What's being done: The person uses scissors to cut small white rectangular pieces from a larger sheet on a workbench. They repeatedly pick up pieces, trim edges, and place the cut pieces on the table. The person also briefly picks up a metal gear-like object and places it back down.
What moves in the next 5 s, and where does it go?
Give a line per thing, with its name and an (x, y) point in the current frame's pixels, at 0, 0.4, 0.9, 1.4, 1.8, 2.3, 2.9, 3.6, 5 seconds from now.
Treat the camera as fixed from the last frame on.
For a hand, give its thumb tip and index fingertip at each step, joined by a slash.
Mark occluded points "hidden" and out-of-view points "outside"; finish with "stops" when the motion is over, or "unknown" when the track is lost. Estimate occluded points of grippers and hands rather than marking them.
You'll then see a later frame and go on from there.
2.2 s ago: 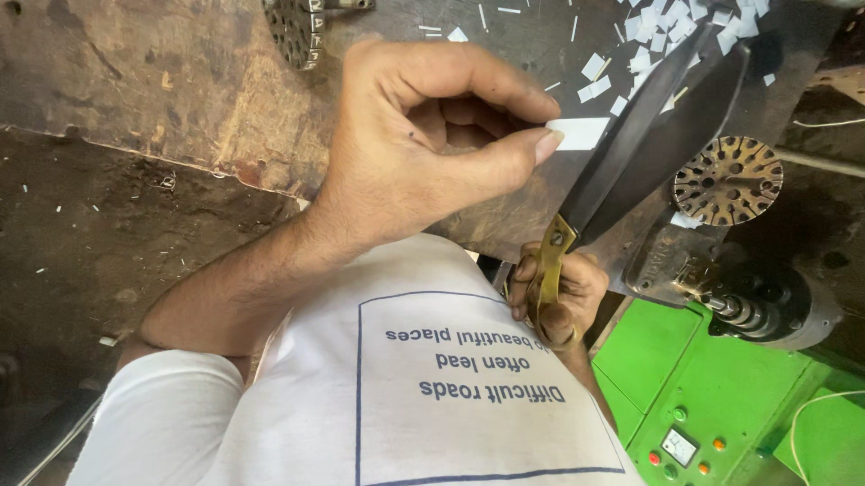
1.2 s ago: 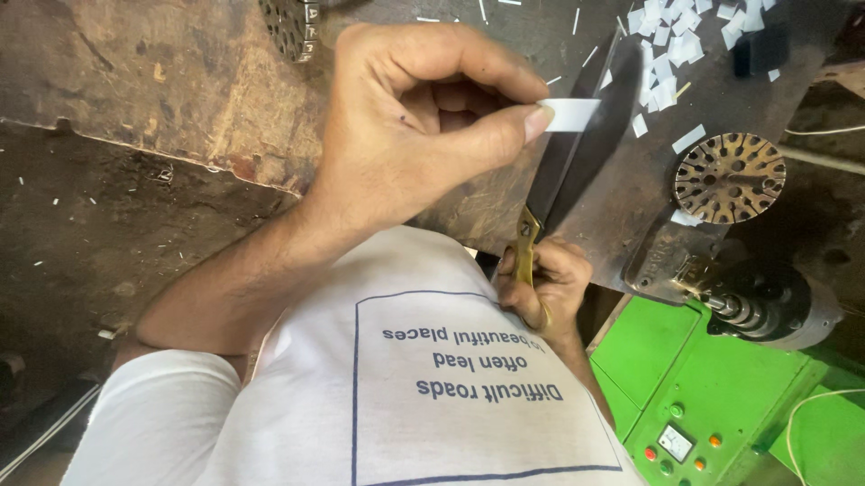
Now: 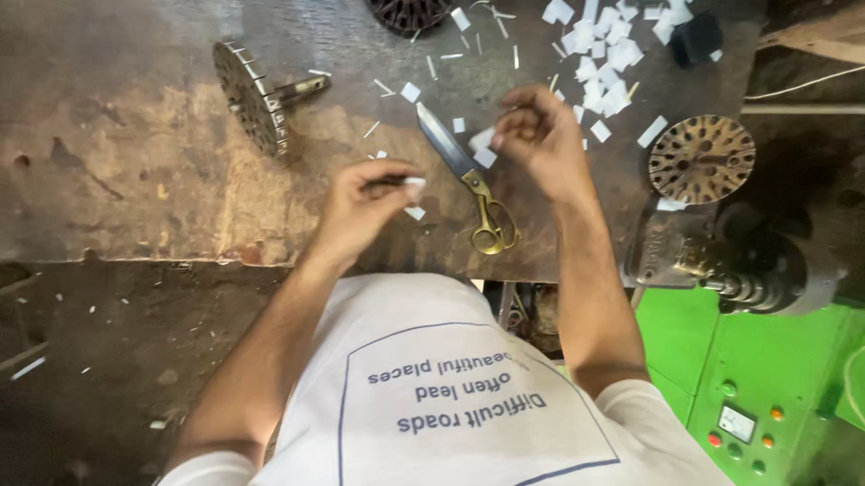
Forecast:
large brass-handled scissors: (472, 180) (472, 180) (479, 175) (482, 233) (480, 234) (481, 227) (559, 98) (529, 79) (491, 250)
small white rectangular piece: (481, 139) (452, 193) (447, 182) (446, 133) (447, 132) (442, 135) (461, 170) (483, 194) (481, 143)
left hand: (414, 192)/(417, 168) (448, 198)/(455, 174) (440, 188)/(439, 165) (441, 145)/(436, 115) (443, 142)/(439, 111) (437, 141)/(434, 114) (458, 178)/(446, 168) (471, 200)/(474, 172) (464, 161)/(456, 134)
right hand: (497, 142)/(504, 104) (467, 180)/(468, 134) (500, 229)/(499, 204) (528, 303)/(486, 284) (518, 301)/(482, 284) (473, 285)/(485, 287) (472, 183)/(491, 158) (490, 181)/(495, 157) (526, 332)/(484, 294)

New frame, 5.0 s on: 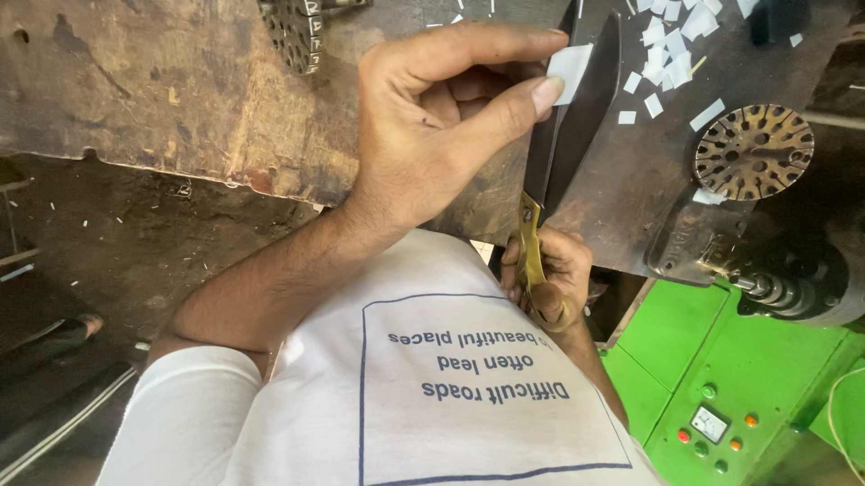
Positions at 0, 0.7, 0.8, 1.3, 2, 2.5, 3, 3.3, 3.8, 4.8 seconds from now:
large brass-handled scissors: (528, 212) (528, 205) (527, 203) (694, 36) (760, 52) (560, 210) (545, 208) (544, 202) (522, 147) (515, 106)
small white rectangular piece: (569, 73) (563, 71) (559, 73) (539, 174) (574, 119) (594, 70) (582, 76) (579, 72) (448, 159) (445, 138)
left hand: (541, 95)/(542, 55) (536, 91)/(538, 56) (533, 89)/(535, 52) (522, 168)/(564, 111) (537, 127)/(537, 113) (554, 74)/(550, 64) (545, 78)/(547, 65) (542, 77)/(539, 68) (439, 152)/(449, 139) (438, 146)/(451, 124)
right hand: (556, 306)/(509, 258) (509, 266)/(513, 258) (505, 259)/(513, 258) (565, 170)/(588, 136) (620, 170)/(604, 145) (587, 309)/(528, 247) (572, 308)/(521, 248) (532, 279)/(520, 250) (512, 191)/(532, 192) (551, 113)/(540, 94)

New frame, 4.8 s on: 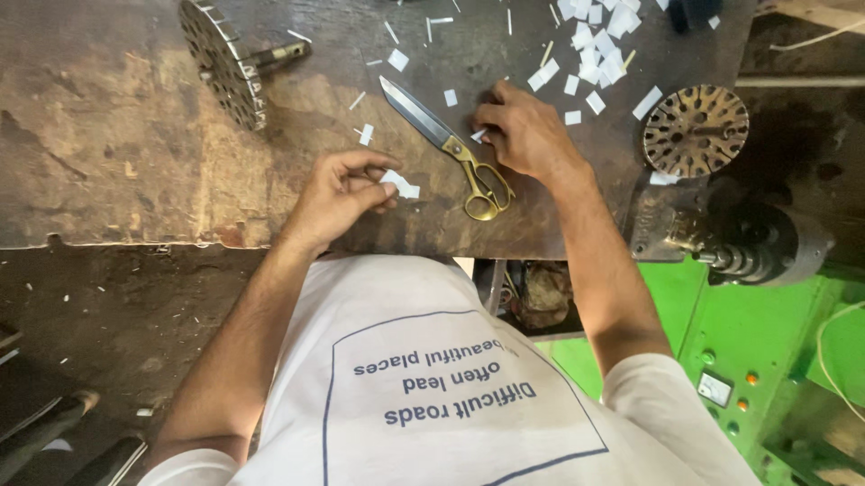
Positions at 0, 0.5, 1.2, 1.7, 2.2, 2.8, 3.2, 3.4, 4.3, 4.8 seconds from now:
large brass-handled scissors: (456, 149) (456, 149) (456, 149) (456, 149) (456, 149) (436, 134) (442, 143) (437, 144) (460, 146) (483, 174)
small white rectangular piece: (393, 180) (396, 176) (428, 161) hidden hidden hidden hidden hidden hidden hidden
small white rectangular piece: (480, 135) (508, 59) (495, 27) stops
small white rectangular piece: hidden (539, 125) (504, 110) (451, 161) (449, 163) (447, 162) (411, 199) (364, 244) (412, 189) (439, 154)
left hand: (388, 188)/(397, 165) (394, 179)/(397, 167) (425, 165)/(427, 150) (442, 163)/(444, 142) (434, 171)/(430, 145) (429, 171)/(426, 142) (397, 204)/(389, 179) (327, 248)/(323, 206) (415, 186)/(415, 172) (428, 162)/(428, 136)
right hand: (489, 136)/(474, 121) (531, 68)/(537, 39) (513, 98)/(531, 67) (478, 147)/(499, 110) (472, 200)/(473, 168) (474, 200)/(473, 166) (469, 197)/(471, 164) (463, 197)/(461, 163) (485, 201)/(488, 172) (504, 225)/(482, 232)

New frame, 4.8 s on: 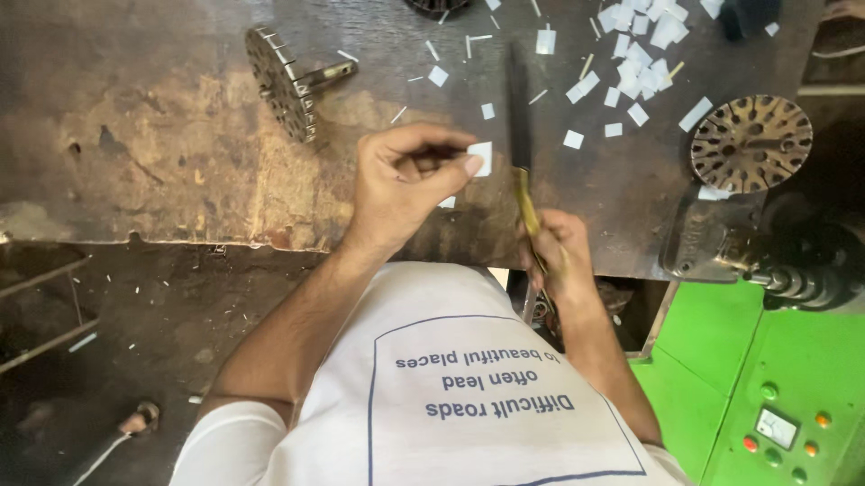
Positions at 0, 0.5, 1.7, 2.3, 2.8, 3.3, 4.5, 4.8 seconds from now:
large brass-handled scissors: (520, 180) (493, 240) (492, 216) (497, 163) stops
small white rectangular piece: (478, 159) (480, 136) (465, 126) (432, 201) (430, 194) (442, 196) (451, 201) (454, 199)
small white rectangular piece: hidden hidden hidden hidden (581, 9) (535, 75) stops
left hand: (468, 166)/(468, 142) (472, 146)/(467, 118) (456, 134)/(453, 114) (420, 201)/(428, 185) (417, 198)/(427, 183) (435, 196)/(440, 183) (451, 200)/(459, 190) (454, 198)/(460, 189)
right hand: (540, 230)/(519, 237) (533, 315)/(491, 286) (478, 268)/(489, 271) (544, 148)/(532, 143) (579, 21)/(580, 6) (604, 21)/(620, 6) (619, 19)/outside (614, 12)/outside

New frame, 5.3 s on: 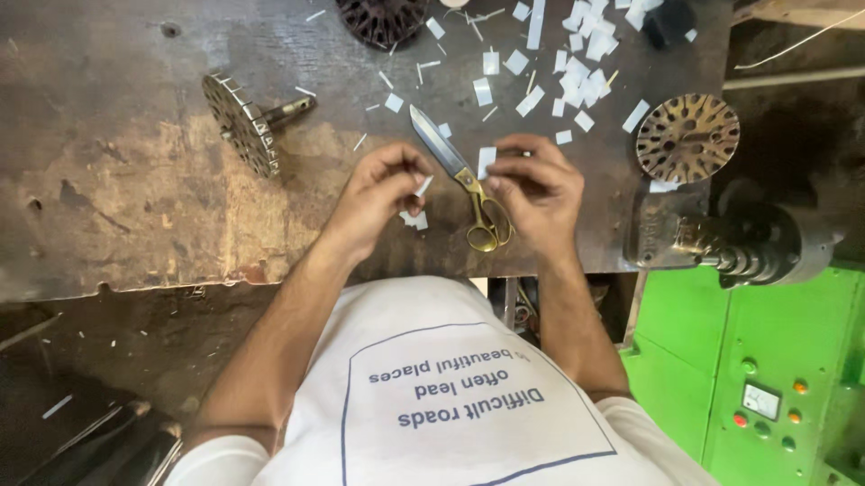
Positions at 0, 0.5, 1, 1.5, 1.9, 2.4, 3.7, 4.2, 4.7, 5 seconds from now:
large brass-handled scissors: (465, 177) (465, 177) (486, 204) (464, 228) (466, 229) (521, 134) hidden hidden (334, 88) (453, 59)
small white rectangular piece: (487, 162) (451, 186) (437, 158) (427, 159) (428, 158) (435, 165) hidden hidden (335, 200) (416, 173)
left hand: (420, 178)/(428, 169) (444, 181)/(448, 183) (427, 162)/(427, 148) (424, 159)/(422, 149) (423, 160)/(422, 150) (432, 173)/(430, 152) (308, 236)/(296, 215) (335, 191)/(319, 165) (294, 219)/(291, 210) (398, 179)/(400, 165)
right hand: (491, 178)/(494, 165) (479, 211)/(486, 176) (518, 245)/(495, 256) (515, 275)/(475, 278) (496, 271)/(479, 281) (480, 209)/(487, 192) unknown

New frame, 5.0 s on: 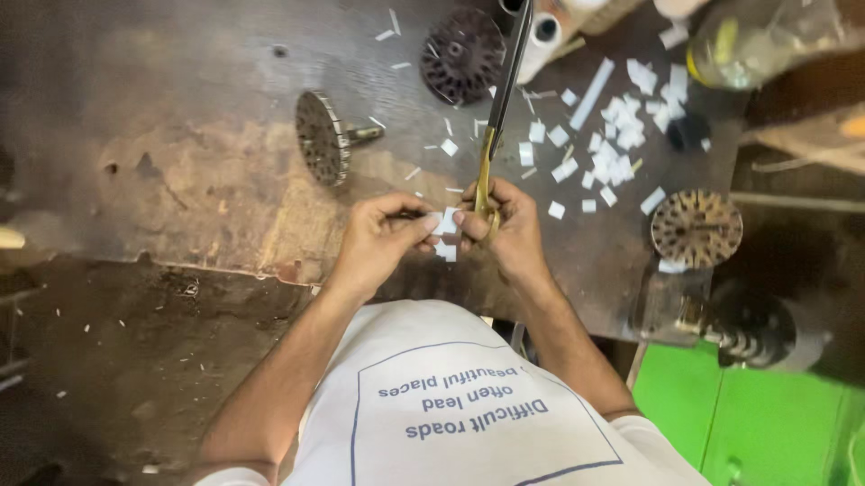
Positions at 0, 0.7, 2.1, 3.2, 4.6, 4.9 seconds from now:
large brass-handled scissors: (489, 142) (546, 185) (484, 279) (473, 271) (604, 141) (611, 139)
small white rectangular piece: (446, 221) (470, 226) (460, 177) (441, 175) (491, 223) (497, 221)
left hand: (431, 223)/(434, 213) (462, 230)/(461, 212) (451, 187)/(443, 160) (432, 183)/(425, 160) (470, 245)/(470, 220) (473, 238)/(473, 219)
right hand: (458, 215)/(464, 200) (526, 238)/(519, 243) (540, 348)/(483, 326) (516, 334)/(473, 321) (512, 213)/(534, 201) (519, 210)/(538, 201)

